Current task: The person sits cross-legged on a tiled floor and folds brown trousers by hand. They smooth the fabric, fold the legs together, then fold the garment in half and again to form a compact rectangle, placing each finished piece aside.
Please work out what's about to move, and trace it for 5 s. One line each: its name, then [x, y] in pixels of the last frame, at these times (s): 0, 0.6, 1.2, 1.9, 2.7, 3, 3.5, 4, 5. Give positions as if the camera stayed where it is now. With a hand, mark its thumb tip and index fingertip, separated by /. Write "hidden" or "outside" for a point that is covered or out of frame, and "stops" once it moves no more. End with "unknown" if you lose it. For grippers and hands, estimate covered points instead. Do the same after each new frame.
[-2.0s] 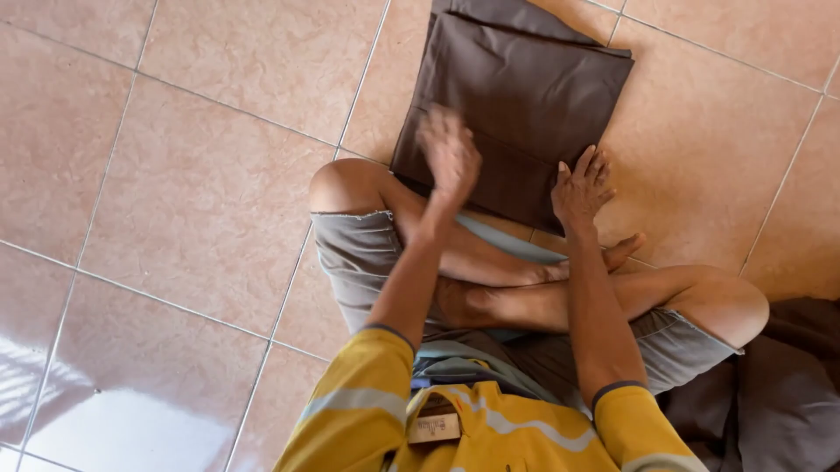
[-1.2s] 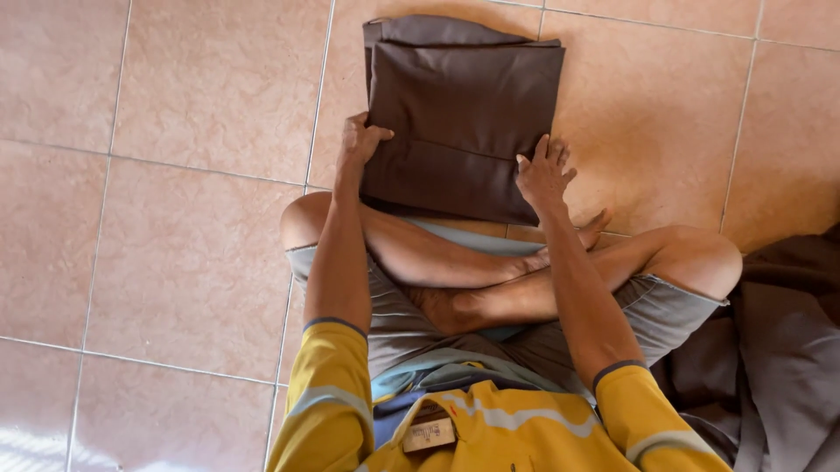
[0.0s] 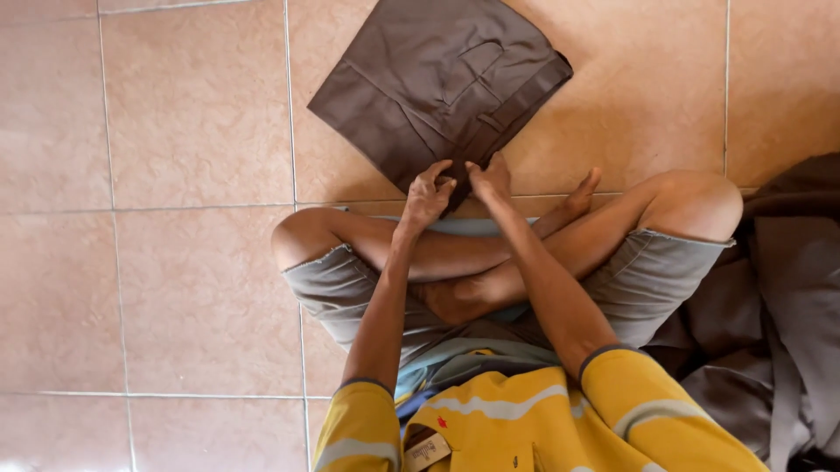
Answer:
brown trousers: [440, 92] [464, 62] [466, 83] [472, 80] [473, 70] [476, 72] [474, 69] [472, 69] [476, 78]
left hand: [452, 181]/[450, 160] [361, 130]/[353, 130] [428, 172]/[420, 179] [365, 112]/[356, 109] [362, 89]/[356, 86] [362, 107]/[349, 99] [365, 108]/[355, 103] [359, 93]/[357, 87] [444, 160]/[404, 153]
right hand: [467, 156]/[492, 149] [547, 134]/[553, 135] [509, 126]/[538, 96] [487, 216]/[494, 196] [492, 224]/[491, 197] [491, 222]/[491, 195] [495, 211]/[492, 193] [494, 201]/[490, 196] [480, 209]/[494, 194]

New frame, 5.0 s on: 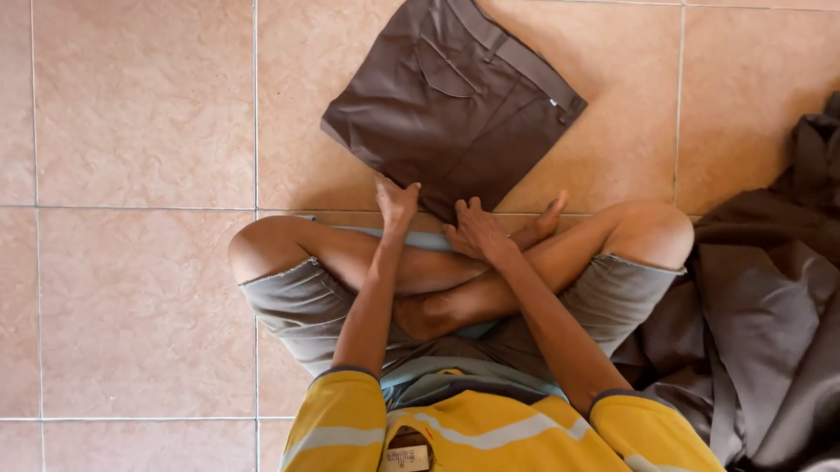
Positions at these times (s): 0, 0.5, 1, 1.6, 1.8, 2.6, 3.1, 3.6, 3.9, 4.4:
brown trousers: [450, 102] [390, 108] [401, 107] [403, 109] [406, 116] [408, 119] [419, 126] [426, 128] stops
left hand: [416, 180]/[376, 169] [327, 144]/[292, 125] [384, 171]/[342, 136] [388, 171]/[343, 135] [390, 169]/[343, 134] [399, 170]/[347, 131] [363, 149]/[322, 136] [373, 152]/[335, 133] [364, 149]/[318, 136] [360, 148]/[339, 133]
right hand: [450, 230]/[463, 216] [485, 162]/[491, 163] [484, 141]/[505, 125] [482, 132]/[509, 118] [488, 138]/[510, 134] [438, 164]/[463, 125] [494, 139]/[508, 137] [471, 151]/[493, 123] [491, 140]/[519, 133] [490, 122]/[507, 114]

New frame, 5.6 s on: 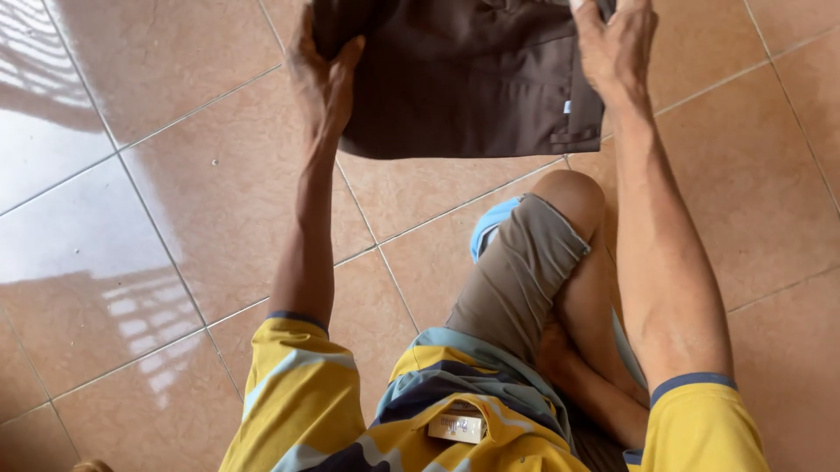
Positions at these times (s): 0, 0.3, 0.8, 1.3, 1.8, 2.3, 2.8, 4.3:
brown trousers: [466, 59] [395, 49] [375, 97] [393, 87] stops
left hand: [361, 39]/[340, 24] [288, 65]/[268, 63] [343, 162]/[311, 161] [343, 153]/[295, 151] [545, 106]/[499, 60] outside outside outside
right hand: outside outside [463, 124]/[459, 87] [462, 110]/[469, 69] [678, 152]/[738, 121] outside outside outside

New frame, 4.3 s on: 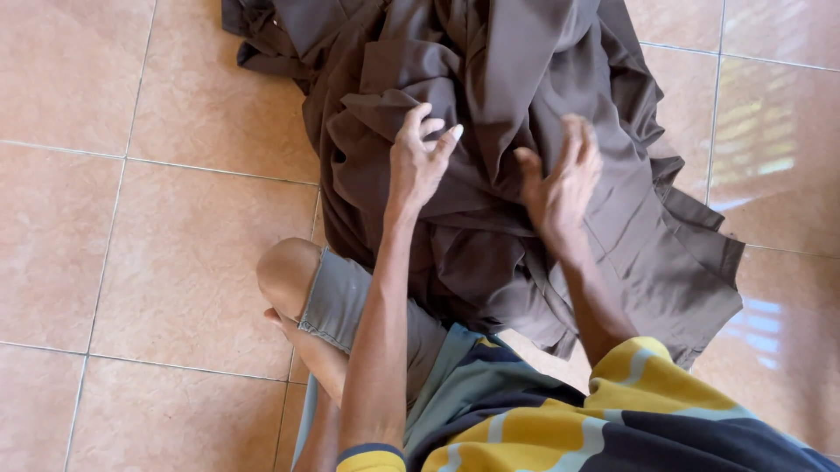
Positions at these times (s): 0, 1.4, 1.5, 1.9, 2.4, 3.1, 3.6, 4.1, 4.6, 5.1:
brown trousers: [479, 111] [235, 189] [178, 231] [80, 434] [187, 446] [213, 416] [172, 457] [204, 420] [207, 409] [217, 418]
left hand: [467, 132]/[435, 104] [132, 241]/[73, 239] [70, 304]/[16, 314] outside outside [243, 460]/[220, 464] [237, 436]/[224, 453] [263, 437]/[243, 437] [240, 447]/outside outside
right hand: [511, 160]/[541, 134] [287, 203]/[296, 187] [241, 227]/[247, 213] [70, 418]/[67, 407] [224, 445]/[153, 455] [227, 353]/[210, 352] [201, 463]/[191, 449] [181, 390]/[182, 363] [195, 375]/[172, 333] [287, 406]/[291, 373]

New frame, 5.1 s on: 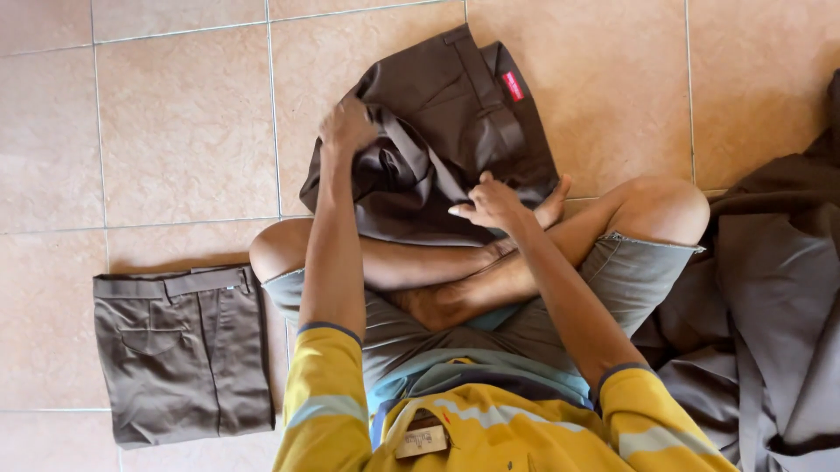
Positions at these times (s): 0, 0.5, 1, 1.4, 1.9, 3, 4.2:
brown trousers: [433, 144] [433, 143] [437, 158] [436, 164] [442, 169] [409, 184] [420, 156]
left hand: [362, 126]/[361, 112] [407, 100]/[408, 89] [454, 237]/[459, 221] [431, 147]/[416, 134] [427, 153]/[417, 144] [470, 161]/[469, 139] [327, 67]/[329, 85]
right hand: [454, 207]/[477, 201] [474, 163]/[475, 195] [465, 183]/[464, 153] [485, 159]/[489, 160] [502, 90]/[516, 97] [483, 158]/[474, 142] [501, 210]/[514, 221]

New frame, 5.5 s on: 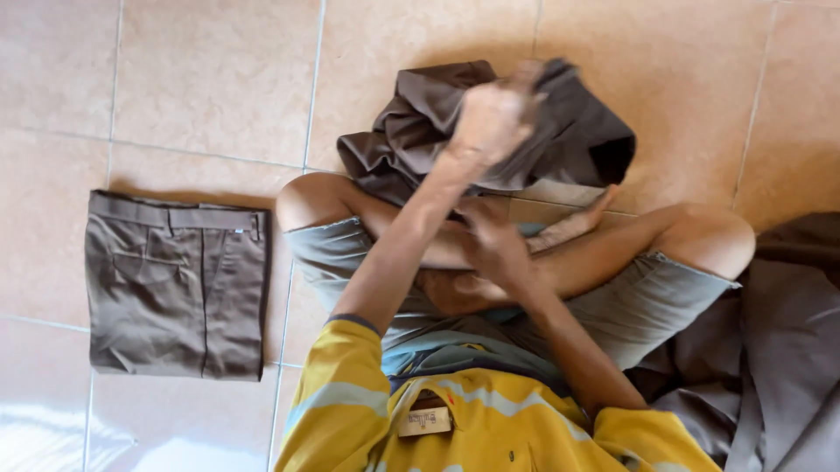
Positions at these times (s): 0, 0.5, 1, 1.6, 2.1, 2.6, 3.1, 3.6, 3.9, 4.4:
brown trousers: [479, 131] [492, 78] [495, 69] [511, 92] [512, 89] [508, 77] [503, 90] [499, 100] [489, 103] [510, 112]
left hand: [538, 102]/[546, 69] [442, 10]/outside [334, 76]/[313, 78] [294, 104]/[271, 111] [289, 108]/[264, 121] [285, 100]/[264, 112] [280, 110]/[270, 122] [295, 112]/[281, 121] [284, 114]/[273, 128] [302, 112]/[287, 123]
right hand: [455, 207]/[467, 189] [466, 165]/[460, 153] [512, 169]/[528, 121] [539, 169]/[540, 172] [561, 128]/[585, 87] [562, 72]/[567, 82] [544, 136]/[532, 120] [570, 151]/[578, 142] [527, 138]/[534, 147] [563, 164]/[585, 169]

